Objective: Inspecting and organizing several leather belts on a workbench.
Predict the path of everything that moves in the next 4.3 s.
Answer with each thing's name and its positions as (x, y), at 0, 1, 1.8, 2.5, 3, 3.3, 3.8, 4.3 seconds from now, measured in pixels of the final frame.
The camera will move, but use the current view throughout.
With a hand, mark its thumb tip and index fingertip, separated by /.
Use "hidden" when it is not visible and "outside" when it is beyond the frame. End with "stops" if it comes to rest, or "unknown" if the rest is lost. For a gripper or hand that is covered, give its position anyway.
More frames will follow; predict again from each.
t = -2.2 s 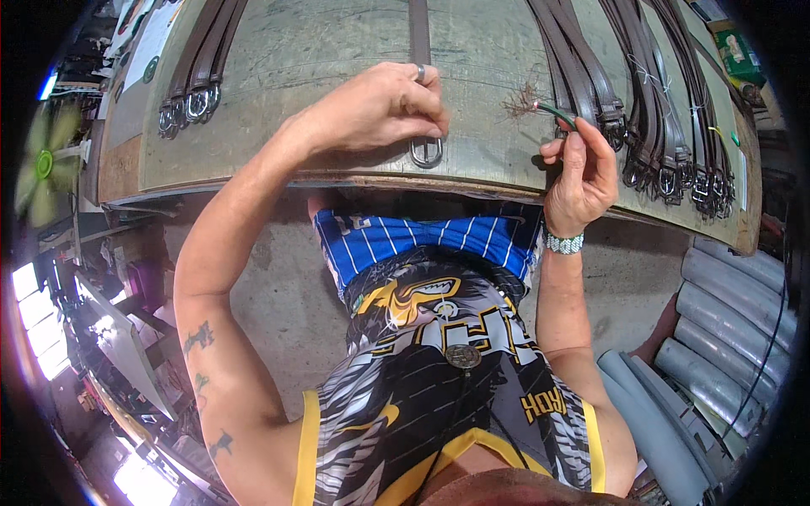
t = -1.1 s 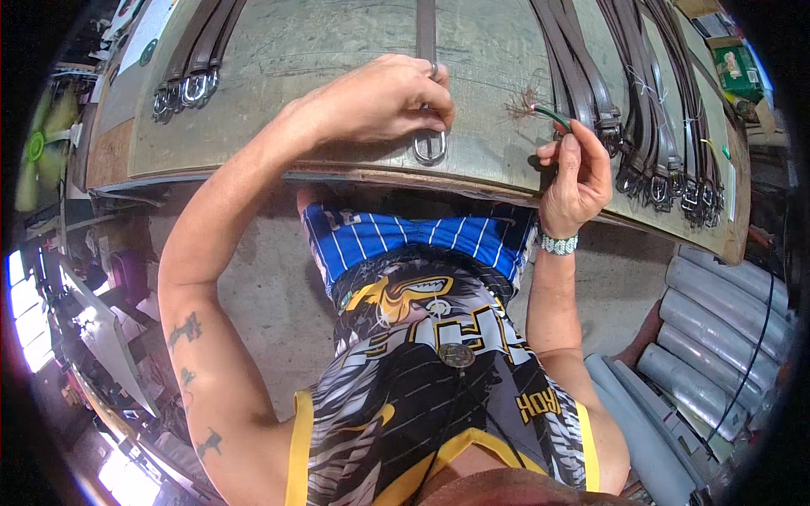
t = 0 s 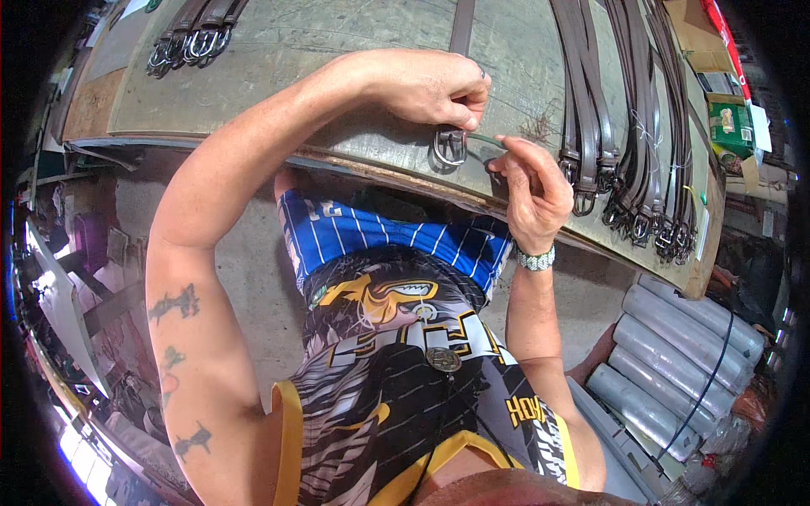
brown leather belt with silver buckle: (461, 35) (463, 38) (469, 37) (496, 44) (496, 44) (496, 44) (437, 12) (433, 10)
green stick with glowing tip: (486, 139) (483, 138) (548, 132) (563, 142) (567, 144) (560, 138) (563, 147) (567, 145)
left hand: (473, 127)/(457, 119) (474, 127)/(458, 119) (474, 122)/(454, 114) (492, 100)/(467, 103) (503, 73)/(480, 41) (431, 148)/(415, 95) (391, 95)/(349, 56) (391, 98)/(359, 65)
right hand: (508, 156)/(506, 141) (504, 156)/(500, 141) (564, 158)/(568, 139) (570, 165)/(579, 149) (574, 170)/(583, 155) stops

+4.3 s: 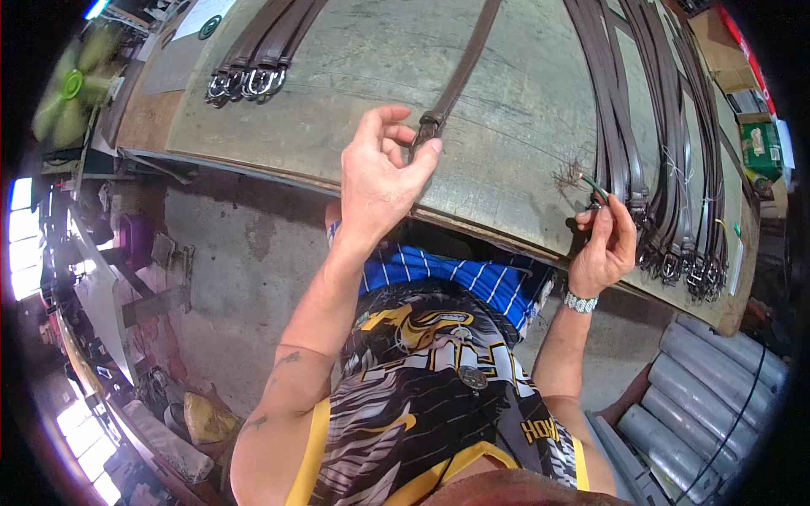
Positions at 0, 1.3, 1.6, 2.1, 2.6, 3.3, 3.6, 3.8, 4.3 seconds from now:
brown leather belt with silver buckle: (464, 66) (461, 83) (462, 76) (460, 76) (460, 73) (470, 66) (470, 66) (474, 63) (456, 68)
green stick with glowing tip: (596, 187) (540, 155) (479, 142) (466, 142) (464, 140) (630, 193) (623, 194) stops
left hand: (433, 145)/(403, 113) (448, 126)/(435, 123) (454, 128)/(440, 126) (455, 129)/(443, 123) (454, 126)/(439, 122) (571, 188)/(561, 177) (506, 176)/(475, 155) (442, 163)/(414, 132) (420, 146)/(393, 120)
right hand: (603, 211)/(611, 196) (562, 178)/(562, 160) (502, 158)/(498, 141) (492, 159)/(484, 144) (491, 158)/(482, 142) (632, 216)/(643, 203) stops

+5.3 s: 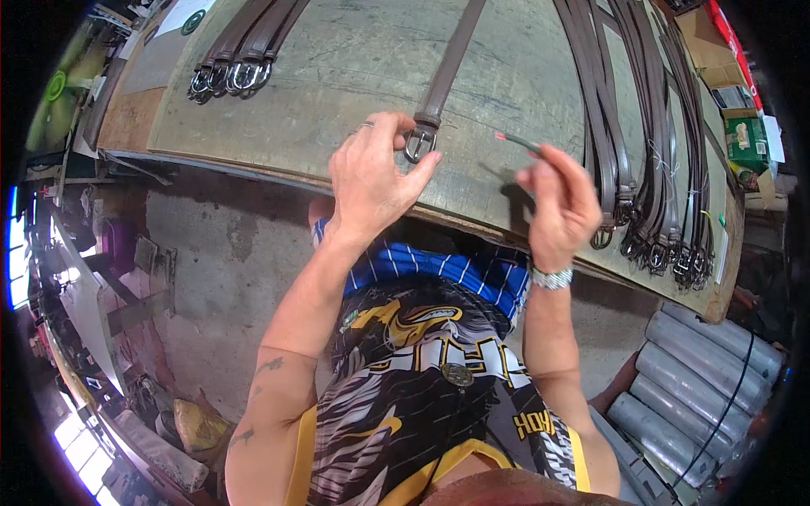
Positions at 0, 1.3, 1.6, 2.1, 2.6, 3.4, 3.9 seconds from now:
green stick with glowing tip: (520, 142) (451, 129) (469, 123) hidden (682, 108) (556, 169) (555, 169)
left hand: (431, 157)/(407, 130) (434, 158)/(409, 126) (429, 156)/(404, 125) (596, 425)/(556, 449) (586, 443)/(541, 444) (565, 437)/(524, 435) (452, 170)/(415, 142)
right hand: (542, 166)/(543, 147) (477, 143)/(471, 126) (501, 142)/(495, 124) unknown

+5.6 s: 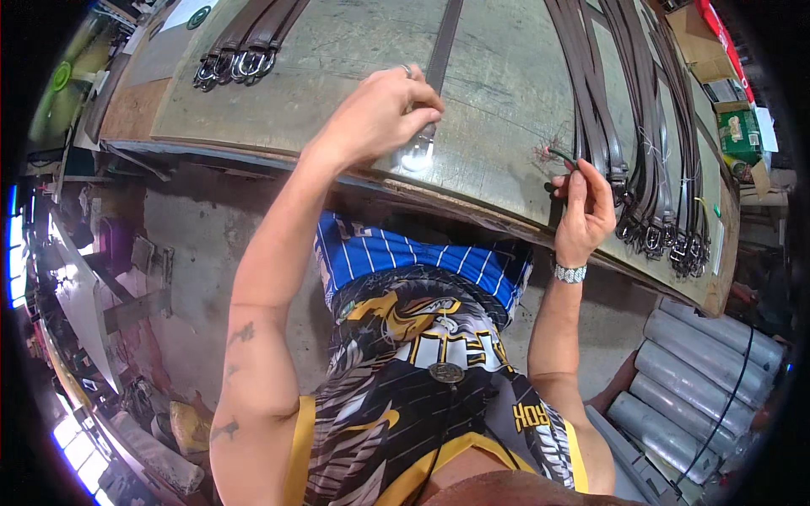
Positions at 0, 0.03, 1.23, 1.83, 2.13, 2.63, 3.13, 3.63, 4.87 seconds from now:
brown leather belt with silver buckle: (440, 53) (442, 53) (441, 61) (441, 58) (472, 62) (472, 62) (472, 62) (454, 67) (442, 74)
green stick with glowing tip: (561, 156) (562, 156) (459, 121) (470, 120) (597, 154) (608, 166) stops
left hand: (431, 112)/(432, 98) (435, 112)/(435, 102) (453, 96)/(435, 107) (448, 96)/(435, 107) (438, 71)/(435, 90) (542, 141)/(554, 131) (406, 104)/(410, 97) (418, 121)/(411, 113) (407, 125)/(411, 116)
right hand: (577, 175)/(579, 160) (577, 174)/(580, 159) (484, 133)/(477, 120) (496, 136)/(488, 121) (606, 178)/(611, 163) (616, 189)/(623, 176) stops

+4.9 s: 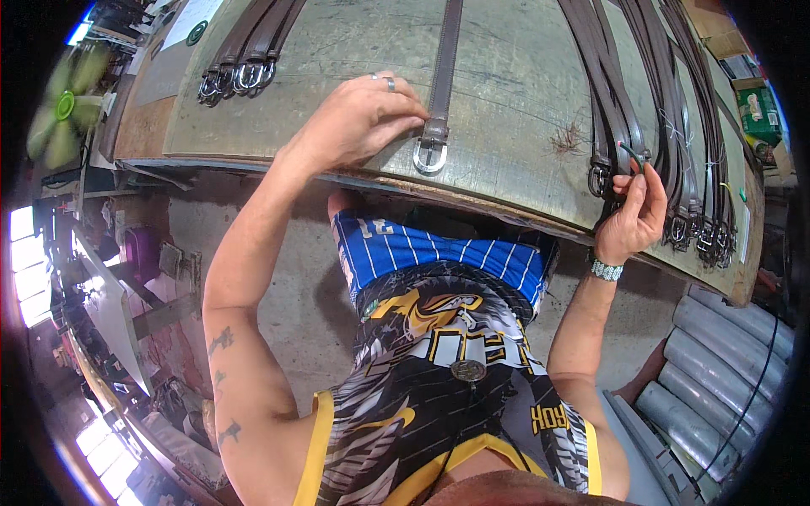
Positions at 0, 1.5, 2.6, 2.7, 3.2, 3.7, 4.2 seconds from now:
green stick with glowing tip: (633, 154) (524, 116) (455, 126) (456, 126) (453, 126) (573, 125) (616, 153)
left hand: (417, 123)/(420, 114) (413, 127)/(412, 120) (433, 114)/(434, 110) (433, 114)/(433, 111) (432, 114)/(435, 111) (406, 75)/(415, 74) (552, 114)/(574, 97)
right hand: (641, 178)/(647, 163) (546, 135)/(545, 115) (482, 136)/(474, 123) (482, 136)/(473, 122) (479, 136)/(470, 123) (590, 150)/(593, 129) (626, 178)/(633, 164)

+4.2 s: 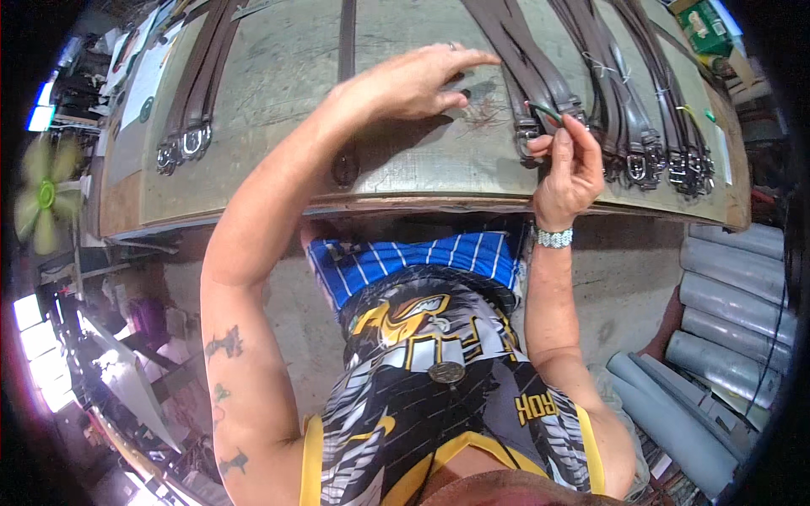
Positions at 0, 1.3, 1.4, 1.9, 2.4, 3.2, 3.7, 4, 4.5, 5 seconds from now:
brown leather belt with silver buckle: (347, 57) (344, 77) (345, 78) (347, 82) (346, 79) (347, 79) (348, 78) (346, 84) (342, 76) (343, 78)
left hand: (468, 94)/(486, 70) (348, 140)/(344, 134) (349, 141)/(344, 136) (347, 143)/(344, 135) (354, 143)/(353, 139) (347, 148)/(353, 137) (346, 144)/(347, 132) (348, 140)/(340, 138) (353, 144)/(356, 136) (355, 137)/(354, 130)

